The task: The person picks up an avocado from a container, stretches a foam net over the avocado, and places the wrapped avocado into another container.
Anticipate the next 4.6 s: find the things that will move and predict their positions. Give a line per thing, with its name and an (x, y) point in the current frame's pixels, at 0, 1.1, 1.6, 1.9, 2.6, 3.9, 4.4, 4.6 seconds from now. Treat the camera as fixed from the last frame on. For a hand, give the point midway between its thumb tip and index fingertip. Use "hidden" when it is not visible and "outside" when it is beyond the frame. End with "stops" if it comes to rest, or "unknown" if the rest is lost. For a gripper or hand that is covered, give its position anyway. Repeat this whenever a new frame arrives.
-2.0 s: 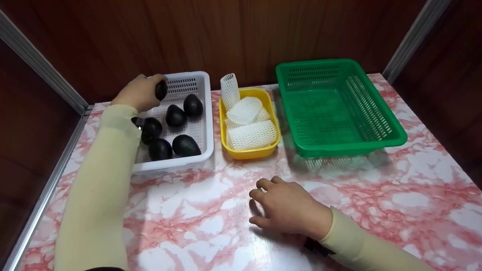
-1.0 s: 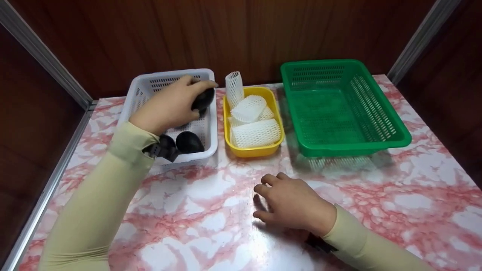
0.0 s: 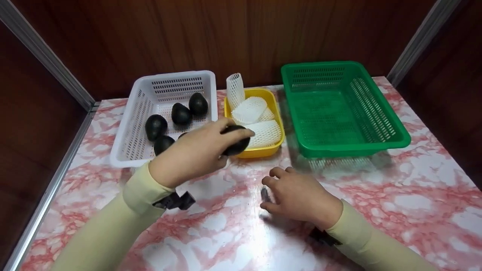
dark avocado: (234, 140) (256, 181) (259, 186) (261, 190) (263, 189) (260, 192) stops
left hand: (245, 143) (272, 186) (269, 188) (270, 191) (271, 191) (264, 179) (242, 98) (238, 76)
right hand: (267, 193) (273, 188) (277, 187) (279, 186) (284, 183) (287, 181) stops

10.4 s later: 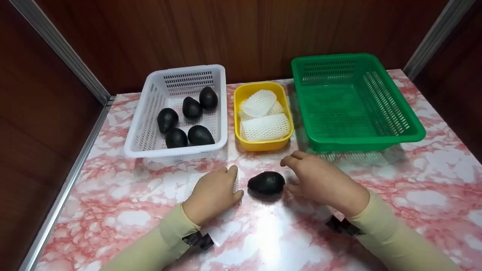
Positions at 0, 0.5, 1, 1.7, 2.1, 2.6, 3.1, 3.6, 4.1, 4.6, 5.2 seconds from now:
white foam net sleeve: (232, 186) hidden hidden (238, 186) (240, 186) (240, 186) (239, 186) (247, 185) (259, 183) (256, 184) (264, 183)
left hand: (240, 183) (239, 180) (237, 179) (247, 182) (249, 182) (248, 182) (249, 177) (255, 184) (272, 181) (261, 184) (272, 184)
right hand: (288, 174) (272, 180) (273, 181) (278, 183) (277, 184) (270, 181) (266, 182) (269, 181) (274, 180) stops

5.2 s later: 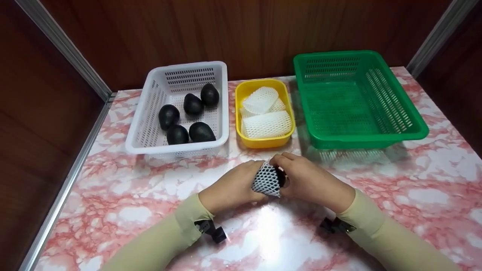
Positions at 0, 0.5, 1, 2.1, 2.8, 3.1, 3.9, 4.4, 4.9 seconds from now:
dark avocado: (269, 178) (266, 179) (271, 179) (267, 180) (265, 182) (266, 180) (282, 151) (283, 143) (284, 146)
white foam net sleeve: (265, 180) (262, 180) (269, 180) (264, 181) (260, 182) (261, 181) (279, 148) (281, 139) (281, 142)
left hand: (273, 181) (259, 183) (273, 181) (243, 178) (240, 181) stops
right hand: (279, 176) (283, 176) (286, 176) (290, 167) (265, 180) (268, 178) (284, 141) (288, 135) (287, 138)

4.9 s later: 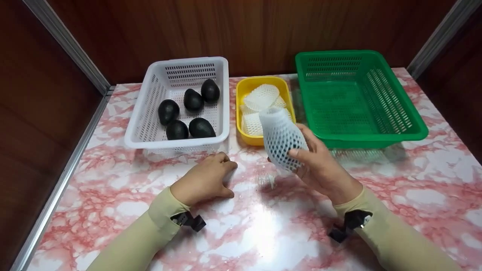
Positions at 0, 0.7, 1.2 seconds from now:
dark avocado: (285, 144) (269, 162) (297, 107)
white foam net sleeve: (282, 139) (264, 163) (292, 105)
right hand: (288, 135) (273, 169) (301, 106)

